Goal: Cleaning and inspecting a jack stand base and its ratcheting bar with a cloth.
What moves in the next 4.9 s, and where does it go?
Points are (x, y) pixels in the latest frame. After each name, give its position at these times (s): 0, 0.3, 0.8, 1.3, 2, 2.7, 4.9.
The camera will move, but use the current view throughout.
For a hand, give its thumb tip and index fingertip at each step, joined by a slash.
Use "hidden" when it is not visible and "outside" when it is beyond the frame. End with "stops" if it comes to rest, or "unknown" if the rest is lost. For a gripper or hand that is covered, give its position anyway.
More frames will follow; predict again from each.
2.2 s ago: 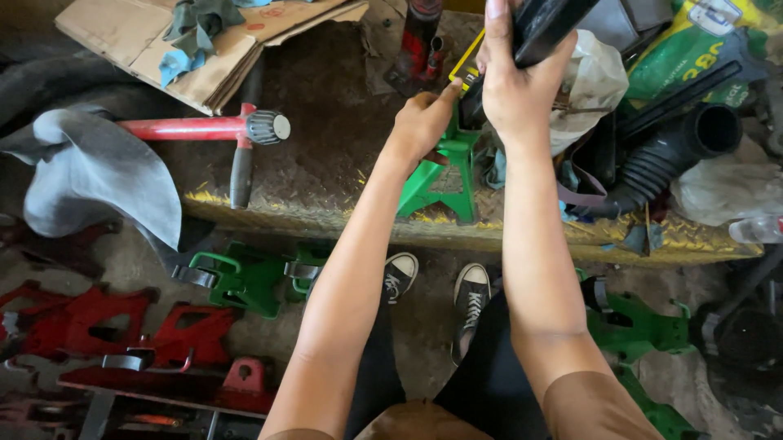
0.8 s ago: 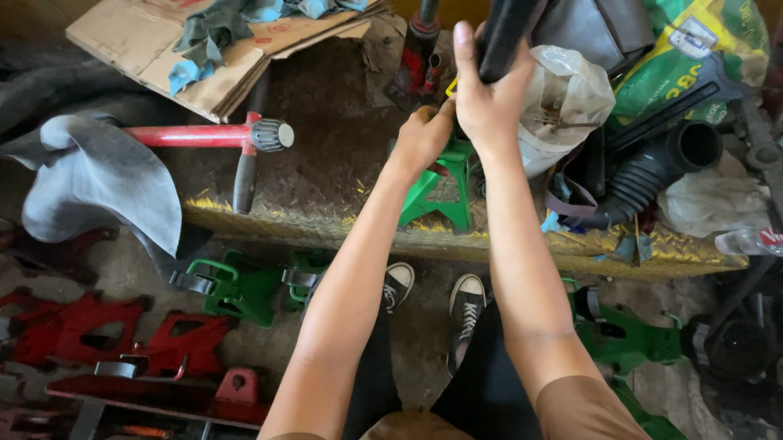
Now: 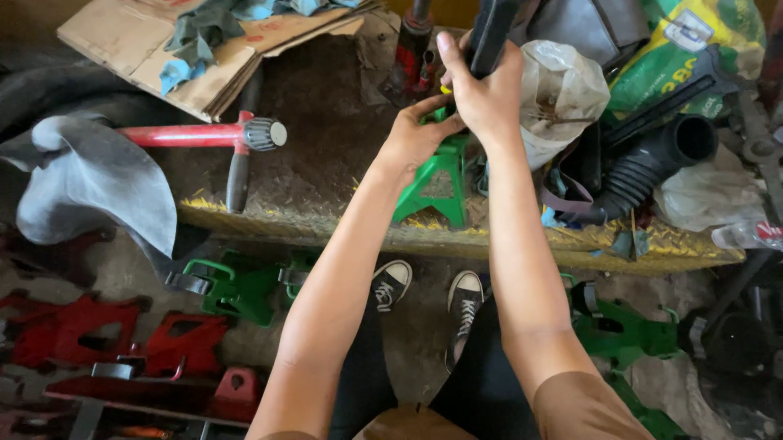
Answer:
green jack stand base: (438, 178) (439, 179) (436, 180) (432, 182) (429, 185) (428, 185) (383, 147)
dark metal ratchet bar: (487, 43) (496, 53) (492, 57) (477, 71) (462, 103) (461, 106) (499, 105)
left hand: (464, 121)/(453, 101) (471, 128)/(455, 103) (479, 124)/(423, 75) (473, 136)/(445, 83) (455, 158)/(447, 90) (444, 159)/(441, 91) unknown
right hand: (442, 43)/(457, 63) (476, 13)/(485, 19) (466, 46)/(495, 18) (436, 107)/(453, 78) (428, 132)/(446, 104) (427, 131)/(446, 103) (362, 182)/(370, 149)

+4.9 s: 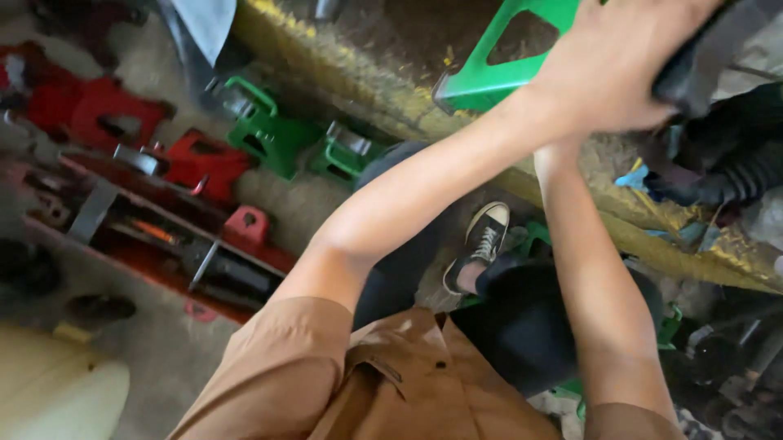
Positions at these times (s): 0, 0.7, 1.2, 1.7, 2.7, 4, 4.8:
green jack stand base: (520, 55) (325, 195) (302, 208) (295, 223) (303, 224) (311, 229) (325, 233)
dark metal ratchet bar: (710, 55) (380, 281) (309, 264) (295, 272) (294, 264) (307, 248) (323, 272)
right hand: (475, 89)/(501, 50) (372, 188)/(355, 169) (317, 239)/(304, 203) (316, 243)/(292, 209) (319, 242)/(300, 219) (345, 247)/(326, 224) (361, 196)/(389, 192)

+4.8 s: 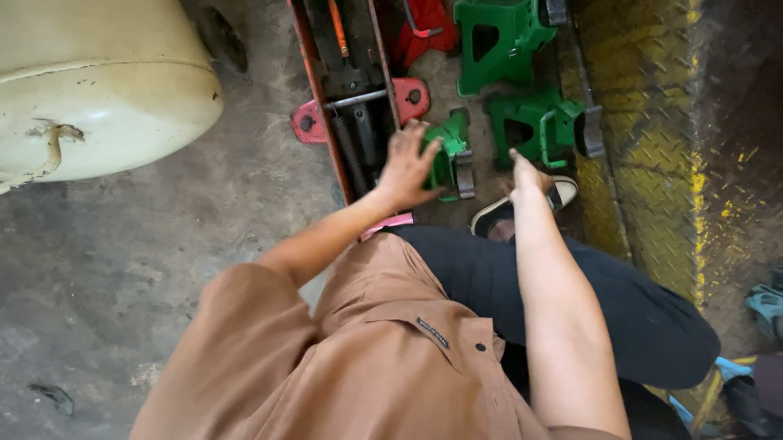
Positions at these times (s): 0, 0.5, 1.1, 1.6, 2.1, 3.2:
green jack stand base: (533, 128) (523, 135) (524, 140) (611, 122) outside outside
dark metal ratchet bar: (592, 131) (583, 142) (586, 137) outside outside outside
left hand: (439, 188)/(435, 132) (361, 132)/(328, 101) (366, 131)/(332, 106) (364, 133)/(331, 111) (353, 140)/(321, 120) (393, 121)/(372, 100)
right hand: (505, 152)/(523, 169) (551, 132)/(573, 137) (550, 133)/(582, 134) (613, 135)/(649, 131) outside outside

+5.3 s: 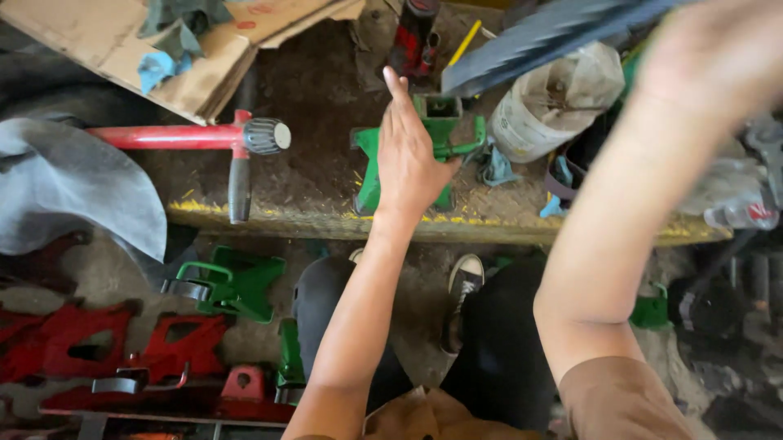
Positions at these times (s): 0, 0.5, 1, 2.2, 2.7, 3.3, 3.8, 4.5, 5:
green jack stand base: (428, 147) (424, 159) (441, 157) stops
dark metal ratchet bar: hidden (583, 219) (525, 226) (481, 225) (484, 235) (487, 230) (475, 221) (495, 241) (488, 244)
blue-grey cleaning cloth: (497, 165) (497, 165) (497, 165) (498, 200) (481, 271) (490, 267) (501, 261) (530, 184) (515, 182)
left hand: (459, 158)/(386, 74) (433, 155)/(416, 80) (545, 258)/(516, 220) (503, 203)/(497, 223) (508, 208)/(498, 226) (508, 206)/(499, 226) (484, 191)/(490, 216) (510, 211)/(507, 230) (503, 207)/(503, 226)

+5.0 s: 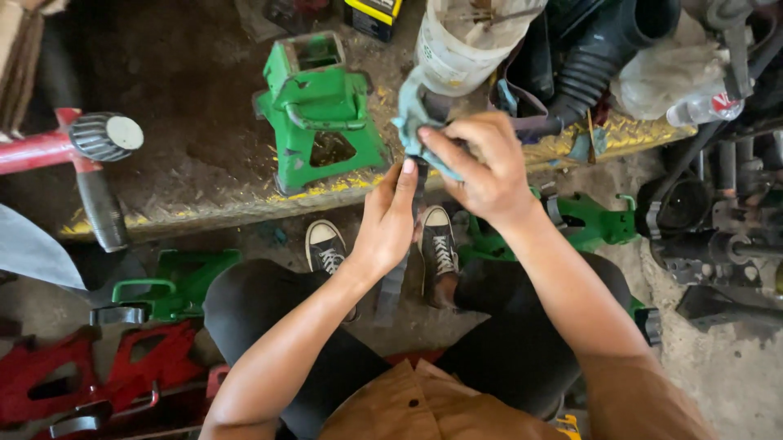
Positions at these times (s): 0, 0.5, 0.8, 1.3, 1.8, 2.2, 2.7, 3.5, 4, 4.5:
dark metal ratchet bar: (407, 208) (419, 182) (426, 198) (435, 192) (432, 182) (412, 214) (410, 211) (383, 204) (405, 235) (398, 236)
blue-grey cleaning cloth: (421, 126) (446, 108) (456, 162) (462, 136) (527, 266) (416, 169) (472, 130) (402, 166) (406, 135) (380, 158)
left hand: (410, 163)/(426, 179) (453, 193)/(429, 187) (448, 200)/(439, 180) (442, 211)/(440, 185) (441, 214)/(438, 184) (366, 188)/(437, 235) (375, 193)/(435, 208) (334, 165)/(382, 143) (373, 146)/(435, 179) (368, 153)/(422, 158)
right hand: (440, 145)/(433, 126) (472, 126)/(456, 103) (478, 172)/(470, 146) (495, 140)/(491, 118) (527, 223)/(517, 213) (420, 197)/(421, 183) (462, 153)/(467, 147) (411, 195)/(413, 170) (422, 175)/(421, 156) (410, 188)/(406, 169)

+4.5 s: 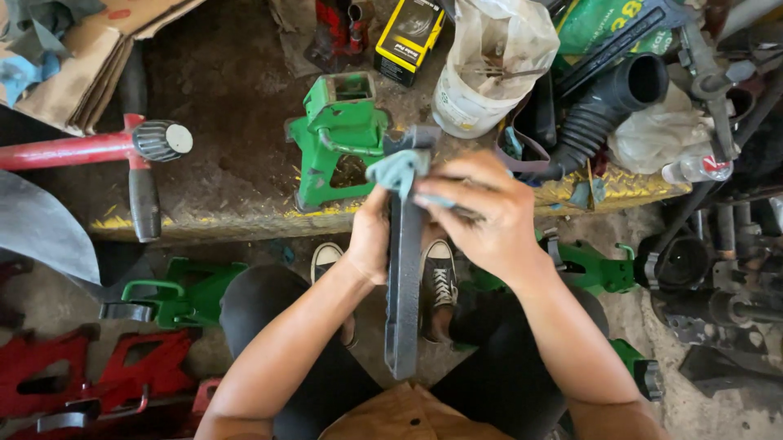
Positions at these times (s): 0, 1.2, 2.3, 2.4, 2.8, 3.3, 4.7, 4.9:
dark metal ratchet bar: (405, 251) (409, 236) (357, 214) (354, 208) (306, 171) (308, 178) (346, 172) (368, 158)
blue-grey cleaning cloth: (400, 171) (416, 187) (370, 286) (381, 319) (383, 295) (368, 322) (457, 207) (501, 202)
left hand: (385, 174)/(433, 182) (374, 166)/(423, 176) (316, 148)/(366, 169) (302, 145)/(355, 157) (238, 124)/(293, 141) (226, 123)/(274, 130) (264, 128)/(297, 137) (281, 129)/(313, 124)
right hand: (421, 203)/(420, 184) (425, 196)/(427, 168) (399, 302)/(378, 285) (406, 329)/(384, 314) (383, 304)/(382, 303) (345, 304)/(363, 313) (413, 229)/(461, 177) (462, 217)/(483, 159)

